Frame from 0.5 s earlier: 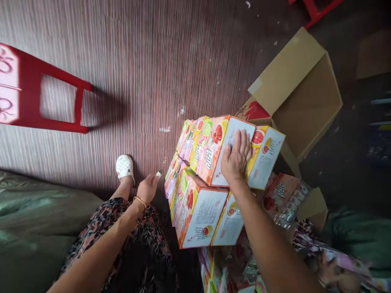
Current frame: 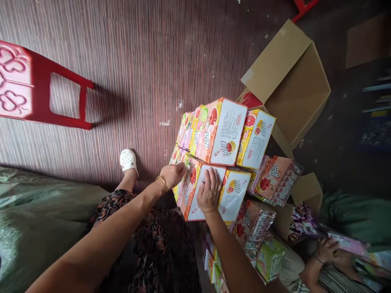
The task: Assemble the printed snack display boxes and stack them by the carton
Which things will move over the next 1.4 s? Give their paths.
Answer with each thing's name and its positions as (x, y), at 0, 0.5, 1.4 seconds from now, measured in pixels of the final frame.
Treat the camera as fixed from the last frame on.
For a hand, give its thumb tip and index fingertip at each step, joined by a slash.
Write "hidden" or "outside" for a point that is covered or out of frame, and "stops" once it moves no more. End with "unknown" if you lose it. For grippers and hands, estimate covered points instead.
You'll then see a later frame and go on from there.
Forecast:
small pale handheld cutter: (165, 179) (171, 196) (172, 192)
left hand: (185, 170)/(181, 173) (173, 194)/(170, 199) (172, 188)/(171, 191)

